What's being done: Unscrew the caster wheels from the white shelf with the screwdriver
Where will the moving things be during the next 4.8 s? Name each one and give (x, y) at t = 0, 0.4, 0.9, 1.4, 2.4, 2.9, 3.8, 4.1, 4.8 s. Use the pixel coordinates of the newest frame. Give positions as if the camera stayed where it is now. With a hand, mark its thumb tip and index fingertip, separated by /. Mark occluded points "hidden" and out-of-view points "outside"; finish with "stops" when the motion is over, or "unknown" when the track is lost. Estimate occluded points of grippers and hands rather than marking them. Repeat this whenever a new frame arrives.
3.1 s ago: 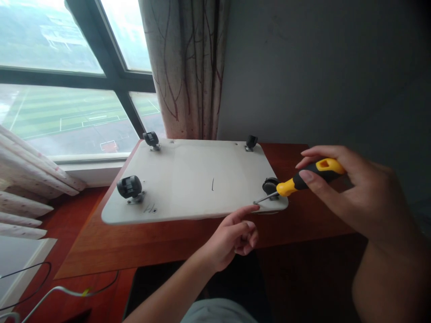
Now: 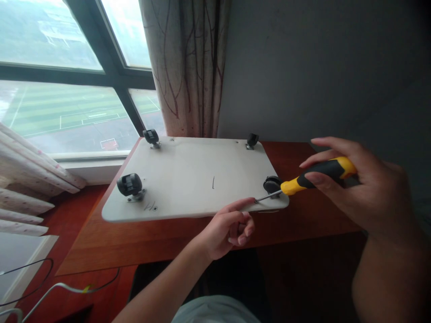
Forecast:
yellow and black screwdriver: (304, 181) (306, 181) (305, 181) (315, 183) (337, 187) (335, 195) (311, 193) (307, 192) (303, 185)
white shelf with caster wheels: (199, 176) (199, 176) (199, 176) (199, 176) (199, 176) (199, 176) (199, 176) (202, 171) (203, 166)
left hand: (248, 217)/(256, 202) (248, 218)/(255, 202) (249, 218)/(255, 202) (250, 220)/(256, 202) (260, 200)/(259, 201) (260, 193)/(255, 198) (219, 221)/(219, 227) (221, 218)/(220, 221) (215, 213)/(214, 217)

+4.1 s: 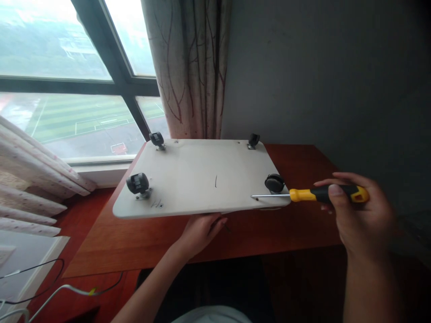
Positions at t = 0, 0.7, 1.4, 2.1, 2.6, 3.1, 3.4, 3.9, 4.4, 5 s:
yellow and black screwdriver: (312, 195) (307, 188) (293, 142) (258, 117) (250, 112) stops
left hand: (223, 221)/(222, 225) (217, 216)/(216, 220) (195, 216)/(203, 215) (195, 218)/(202, 220) (198, 215)/(206, 216) (184, 202)/(200, 220) stops
right hand: (328, 188)/(336, 177) (323, 181)/(331, 170) (302, 127)/(309, 121) (261, 103)/(266, 102) (251, 84)/(266, 100) (248, 97)/(248, 94) (246, 95)/(256, 101) (247, 94)/(249, 96) (249, 96)/(252, 96) (249, 91)/(245, 83)

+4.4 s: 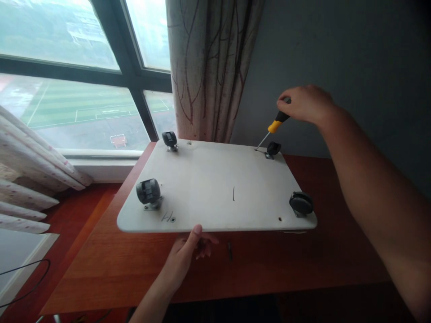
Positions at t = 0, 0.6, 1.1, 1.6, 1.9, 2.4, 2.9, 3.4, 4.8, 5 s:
right hand: (280, 104)/(281, 103) (280, 97)/(275, 88) (270, 101)/(278, 104) (270, 107)/(277, 103) (272, 115)/(268, 100) (274, 110)/(274, 103) (274, 107)/(285, 104) (279, 106)/(285, 106) (283, 110)/(291, 108) (286, 107)/(293, 108)

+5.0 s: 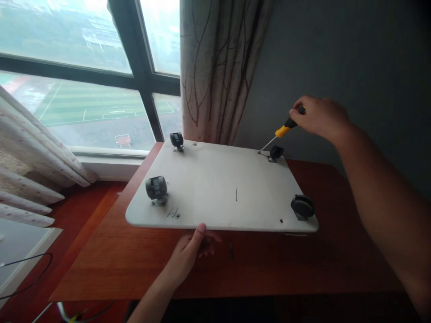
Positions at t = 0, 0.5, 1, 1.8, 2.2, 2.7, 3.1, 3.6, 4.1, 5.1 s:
yellow and black screwdriver: (283, 130) (282, 129) (281, 128) (303, 139) (294, 174) (293, 175) (293, 176) (293, 174) (293, 175) (344, 189)
white shelf with caster wheels: (223, 185) (222, 185) (222, 185) (221, 184) (223, 185) (221, 185) (219, 184) (220, 183) (221, 183) (237, 189)
dark metal screw: (259, 152) (259, 152) (258, 151) (260, 151) (260, 151) (260, 152) (269, 166) (294, 204) (278, 225) (246, 266)
left hand: (205, 222)/(220, 243) (204, 222)/(219, 243) (205, 223)/(219, 241) (204, 223)/(218, 242) (255, 266)/(260, 262) (258, 153)/(261, 147) (265, 143)/(263, 145) (285, 198)/(278, 200) (226, 246)/(223, 249) (206, 241)/(204, 243)
right hand: (289, 111)/(296, 113) (284, 114)/(285, 109) (284, 114)/(285, 107) (320, 135)/(321, 130) (316, 176)/(310, 178) (312, 180)/(307, 181) (312, 180)/(308, 181) (312, 180)/(307, 181) (312, 180)/(307, 182) (386, 188)/(372, 187)

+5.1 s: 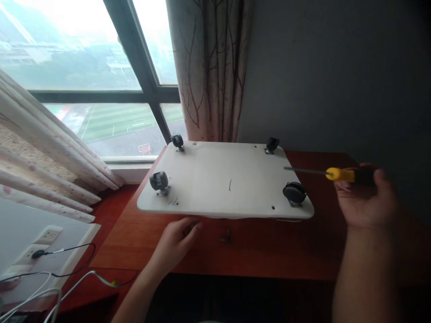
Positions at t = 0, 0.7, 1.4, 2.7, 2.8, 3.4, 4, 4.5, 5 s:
yellow and black screwdriver: (335, 174) (212, 199) (139, 174) (145, 171) (146, 169) (146, 168) (147, 171) (163, 165) (163, 163)
left hand: (202, 225)/(202, 229) (208, 214)/(210, 184) (147, 182)/(123, 152) (152, 176)/(127, 148) (153, 177)/(129, 149) (154, 172)/(134, 149) (125, 159)/(138, 132) (155, 155)/(168, 152) (160, 140)/(162, 136)
right hand: (376, 169)/(363, 169) (298, 211)/(298, 185) (312, 208)/(307, 200) stops

